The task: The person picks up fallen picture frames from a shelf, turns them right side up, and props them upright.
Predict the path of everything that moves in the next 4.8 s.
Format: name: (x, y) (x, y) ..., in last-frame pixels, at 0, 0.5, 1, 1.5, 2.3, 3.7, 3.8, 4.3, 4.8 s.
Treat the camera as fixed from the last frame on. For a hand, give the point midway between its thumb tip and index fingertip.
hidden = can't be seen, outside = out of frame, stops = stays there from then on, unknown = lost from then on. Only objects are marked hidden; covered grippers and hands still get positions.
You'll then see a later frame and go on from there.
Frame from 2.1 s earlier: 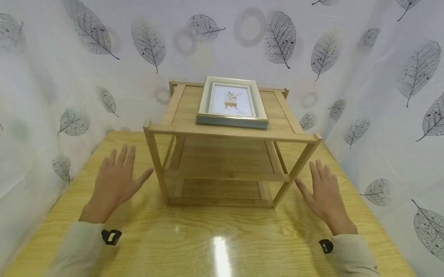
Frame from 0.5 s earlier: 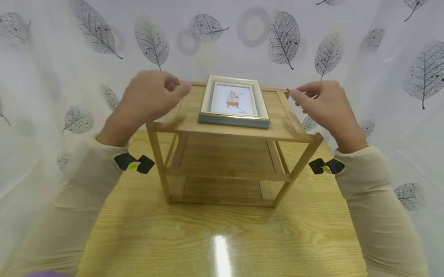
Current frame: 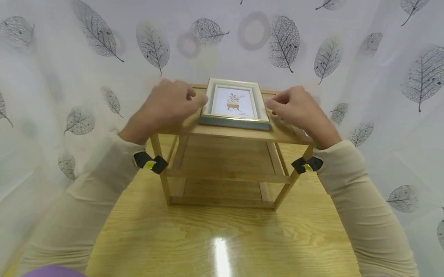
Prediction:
cream and blue picture frame with flower print: (234, 103) (234, 103) (234, 102) (234, 95) (235, 83) (238, 68) stops
left hand: (196, 105) (197, 109) (198, 109) (200, 108) (205, 98) (206, 92) (206, 92) (205, 90) (205, 77)
right hand: (266, 104) (261, 109) (261, 111) (263, 104) (264, 98) (268, 90) stops

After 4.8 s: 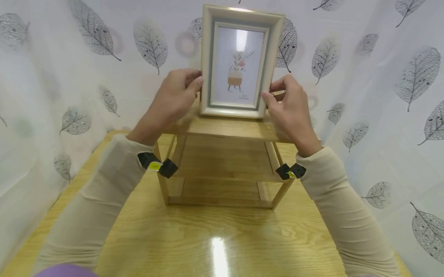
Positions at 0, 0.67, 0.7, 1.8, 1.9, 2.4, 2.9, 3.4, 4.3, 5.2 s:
left hand: (203, 76) (205, 79) (205, 80) (209, 82) (210, 82) (213, 83) (217, 85) (224, 88) (226, 80) (237, 95)
right hand: (267, 91) (267, 90) (267, 90) (264, 87) (264, 88) (250, 96) (233, 99) (228, 99) (231, 100) (235, 101)

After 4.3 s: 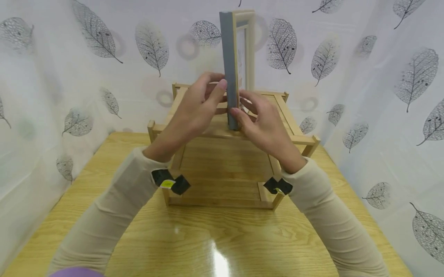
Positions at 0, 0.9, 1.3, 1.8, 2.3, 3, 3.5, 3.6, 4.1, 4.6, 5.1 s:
left hand: (227, 81) (237, 96) (233, 100) (219, 101) (211, 100) (212, 100) (216, 92) (216, 89) (229, 102) (242, 110) (243, 107)
right hand: (231, 101) (235, 102) (238, 104) (240, 104) (240, 107) (237, 106) (238, 105) (239, 105) (254, 98) (265, 96) (264, 97)

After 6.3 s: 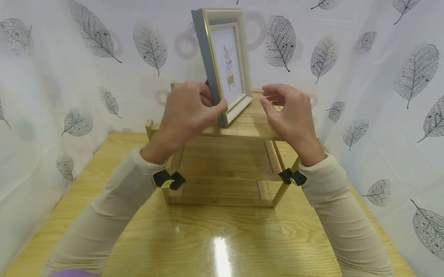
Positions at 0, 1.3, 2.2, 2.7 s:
cream and blue picture frame with flower print: (224, 67) (229, 66) (234, 66) (235, 66)
left hand: (219, 104) (207, 102) (204, 95) (203, 95)

